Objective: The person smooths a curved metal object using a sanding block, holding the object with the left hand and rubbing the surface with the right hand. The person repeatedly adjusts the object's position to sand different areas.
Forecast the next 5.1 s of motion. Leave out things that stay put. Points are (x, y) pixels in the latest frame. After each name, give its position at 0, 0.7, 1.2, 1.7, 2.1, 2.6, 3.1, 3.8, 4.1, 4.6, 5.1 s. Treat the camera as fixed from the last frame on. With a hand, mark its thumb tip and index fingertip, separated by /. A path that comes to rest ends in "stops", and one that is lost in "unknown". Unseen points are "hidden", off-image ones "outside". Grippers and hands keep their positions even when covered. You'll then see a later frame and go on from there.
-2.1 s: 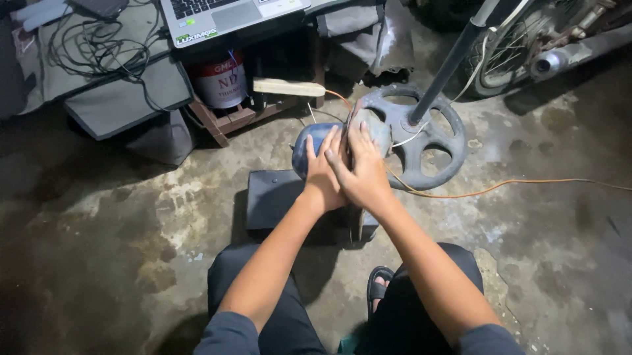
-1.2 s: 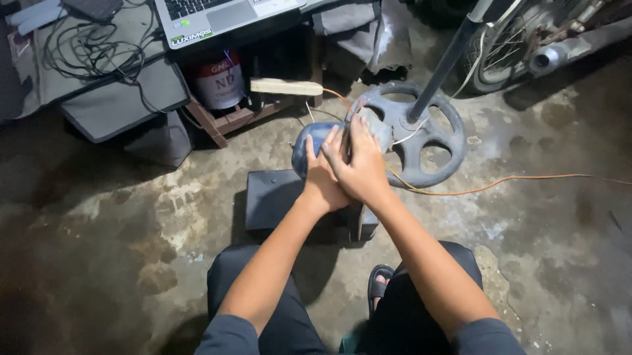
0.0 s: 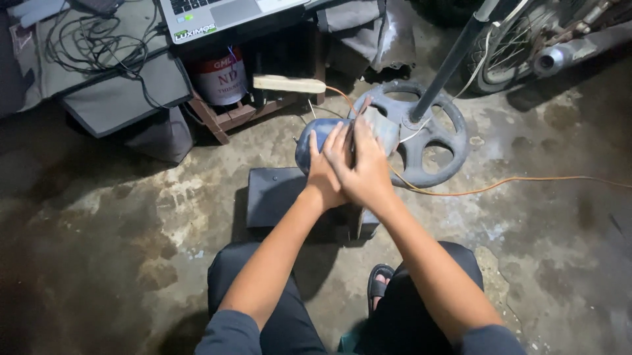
right hand: (324, 148)/(356, 116) (317, 163)/(348, 126) (320, 158)/(355, 122) (322, 147)/(361, 109) (314, 165)/(353, 126) (320, 147)/(362, 110) (315, 160)/(353, 119) (323, 148)/(359, 110) (321, 149)/(358, 110) (317, 157)/(350, 117) (314, 167)/(347, 126)

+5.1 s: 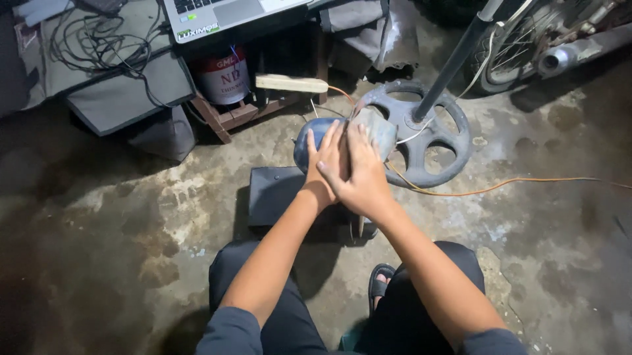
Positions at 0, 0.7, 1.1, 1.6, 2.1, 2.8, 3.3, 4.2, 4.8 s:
right hand: (316, 167)/(349, 126) (321, 152)/(356, 115) (324, 151)/(362, 113) (323, 149)/(360, 111) (313, 168)/(346, 125) (314, 161)/(349, 121) (314, 166)/(350, 125) stops

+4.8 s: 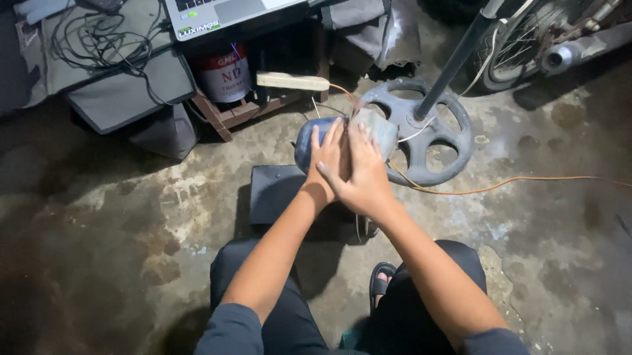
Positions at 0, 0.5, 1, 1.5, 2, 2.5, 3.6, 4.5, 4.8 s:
left hand: (358, 160)/(359, 127) (370, 173)/(370, 134) (360, 168)/(361, 132) (363, 161)/(364, 130) (364, 162)/(365, 130) (360, 161)/(363, 128) (368, 167)/(368, 130) (366, 171)/(366, 131) (367, 172)/(369, 131)
right hand: (314, 167)/(350, 123) (325, 150)/(364, 113) (320, 152)/(354, 115) (320, 162)/(356, 122) (324, 148)/(363, 112) (318, 164)/(352, 124) (323, 150)/(360, 113) stops

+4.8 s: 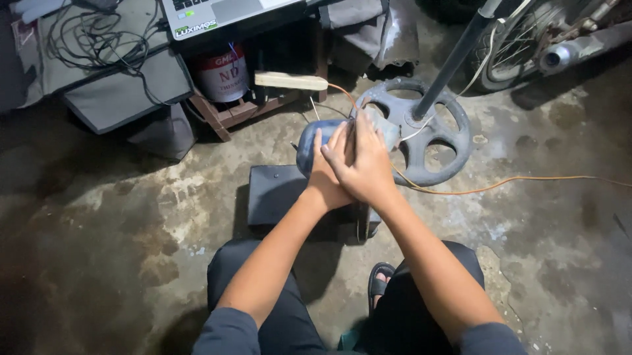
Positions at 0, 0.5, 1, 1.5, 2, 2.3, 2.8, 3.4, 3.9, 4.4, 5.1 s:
round metal housing with blue end: (349, 161) (344, 162) (345, 160) (347, 161) (348, 165) (329, 158) (308, 151) (320, 170) (327, 168) (336, 165) (342, 164)
gray sandpaper pad: (382, 131) (378, 133) (381, 131) (381, 128) (369, 128) (350, 113) (329, 106) (352, 142) (359, 136) (369, 133) (374, 130)
left hand: (365, 173)/(367, 132) (359, 168)/(360, 132) (356, 161)/(359, 130) (368, 177)/(363, 135) (364, 189)/(350, 132) (344, 169)/(327, 120) (314, 162)/(285, 110) (331, 190)/(324, 138) (331, 180)/(329, 138) (346, 176)/(342, 137) (355, 196)/(343, 147)
right hand: (319, 151)/(358, 111) (314, 159)/(352, 118) (315, 160)/(353, 118) (319, 147)/(359, 108) (356, 127)/(359, 107) (338, 123)/(336, 104) (322, 123)/(311, 102) (330, 165)/(318, 142) (337, 167)/(331, 140) (345, 151)/(342, 126) (358, 159)/(352, 125)

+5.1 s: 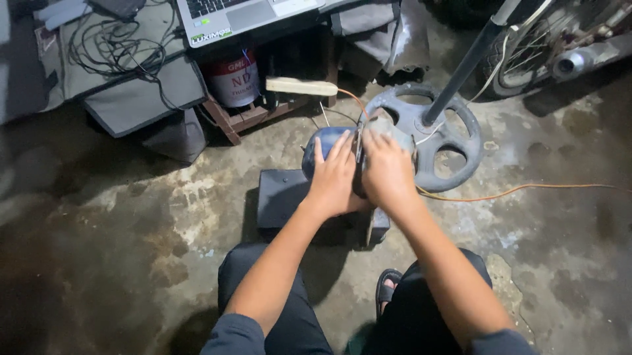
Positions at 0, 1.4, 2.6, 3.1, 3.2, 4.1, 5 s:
round metal housing with blue end: (354, 170) (366, 171) (339, 170) (351, 170) (343, 171) (345, 170) (359, 173)
gray sandpaper pad: (387, 137) (387, 135) (372, 143) (382, 138) (375, 143) (378, 135) (390, 131)
left hand: (367, 202)/(356, 153) (386, 209)/(368, 155) (341, 171)/(342, 150) (355, 182)/(351, 147) (347, 176)/(344, 144) (345, 155)/(348, 143) (372, 197)/(367, 145)
right hand: (371, 166)/(366, 131) (388, 134)/(377, 127) (349, 179)/(343, 149) (364, 167)/(357, 138) (357, 180)/(346, 148) (340, 160)/(352, 138) (353, 141)/(363, 128)

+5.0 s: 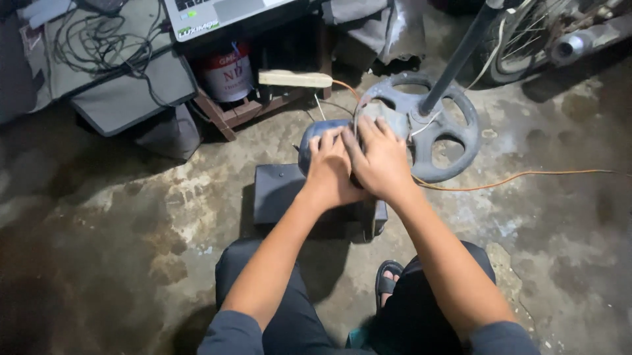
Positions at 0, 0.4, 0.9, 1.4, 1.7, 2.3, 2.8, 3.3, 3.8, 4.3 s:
round metal housing with blue end: (353, 166) (356, 165) (362, 167) (360, 166) (353, 164) (347, 165) (340, 166) (349, 167) (352, 167) (355, 167)
gray sandpaper pad: (382, 122) (386, 122) (387, 118) (386, 119) (377, 123) (376, 124) (362, 134) (382, 137) stops
left hand: (366, 189)/(360, 137) (376, 197)/(363, 136) (382, 203)/(366, 141) (383, 198)/(367, 135) (363, 191)/(348, 136) (360, 185)/(337, 119) (363, 192)/(345, 126) (376, 207)/(360, 140) (378, 204)/(361, 137) (382, 205)/(362, 139)
right hand: (344, 133)/(355, 120) (351, 126)/(360, 122) (363, 108)/(360, 125) (362, 115)/(362, 135) (376, 118)/(370, 131) (387, 153)/(363, 118) (354, 164)/(351, 128) (391, 156)/(369, 134) (383, 145)/(369, 137) (384, 142)/(373, 134)

